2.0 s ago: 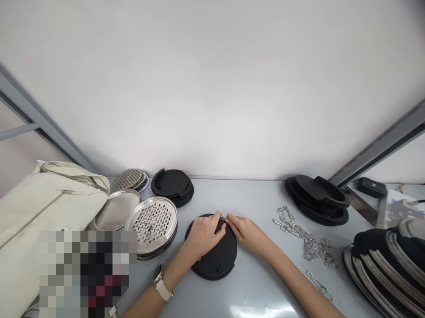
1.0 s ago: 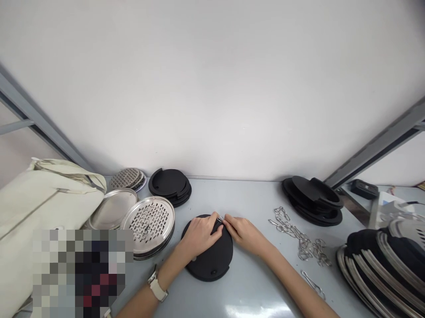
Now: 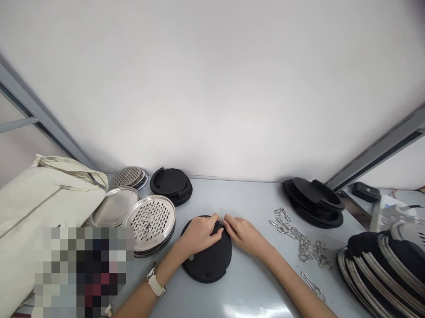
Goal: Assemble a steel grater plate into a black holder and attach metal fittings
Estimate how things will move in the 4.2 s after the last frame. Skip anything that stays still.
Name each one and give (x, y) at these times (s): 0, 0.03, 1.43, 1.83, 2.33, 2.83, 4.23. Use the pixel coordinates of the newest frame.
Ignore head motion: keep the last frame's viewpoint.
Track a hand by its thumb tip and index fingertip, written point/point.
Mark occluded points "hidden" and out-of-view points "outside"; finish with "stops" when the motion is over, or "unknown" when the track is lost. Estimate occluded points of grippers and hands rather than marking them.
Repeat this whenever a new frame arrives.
left hand: (220, 229)/(216, 228) (220, 229)/(216, 228) (219, 232)/(216, 229) (218, 232)/(218, 228) (219, 232)/(218, 227) (222, 231)/(220, 218) (221, 231)/(219, 229)

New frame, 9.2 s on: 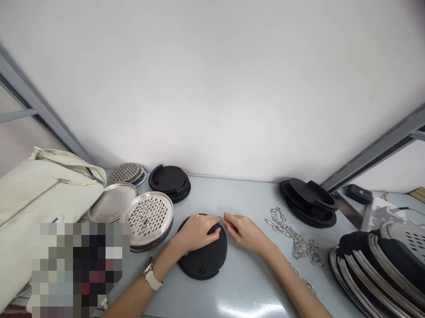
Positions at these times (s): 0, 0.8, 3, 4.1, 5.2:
right hand: (227, 223)/(230, 229) (225, 226)/(226, 231) (222, 224)/(226, 230) (222, 223)/(226, 229) (222, 223)/(222, 226)

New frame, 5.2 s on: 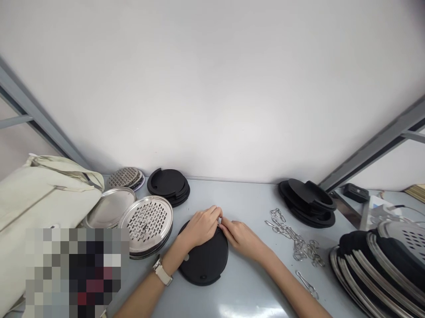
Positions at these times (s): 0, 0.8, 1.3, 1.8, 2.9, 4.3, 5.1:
right hand: (222, 226)/(222, 229) (224, 228)/(222, 230) (226, 232)/(228, 236) (225, 231)/(227, 237) (227, 232)/(234, 237) (224, 229)/(229, 234) (225, 230)/(229, 236)

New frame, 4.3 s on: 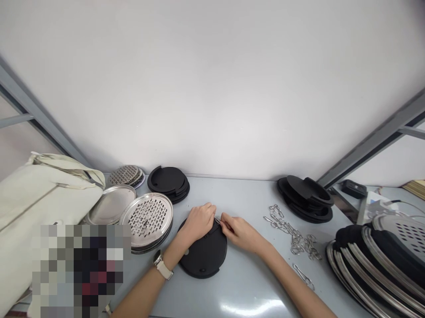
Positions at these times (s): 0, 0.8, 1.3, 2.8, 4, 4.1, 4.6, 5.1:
small metal snap hook: (218, 221) (218, 221) (219, 221) (220, 226) (223, 228) (222, 227) (223, 227) (224, 234)
left hand: (212, 212)/(212, 217) (212, 213)/(213, 217) (212, 212)/(213, 217) (215, 216)/(214, 220) (221, 235)/(217, 228) (221, 235)/(220, 225) (221, 235)/(219, 230) (221, 240)/(218, 234)
right hand: (223, 224)/(227, 229) (224, 226)/(228, 231) (223, 224)/(226, 231) (225, 231)/(235, 236) (227, 235)/(235, 236) (228, 235)/(235, 236) (226, 236)/(232, 238) (228, 241)/(235, 244)

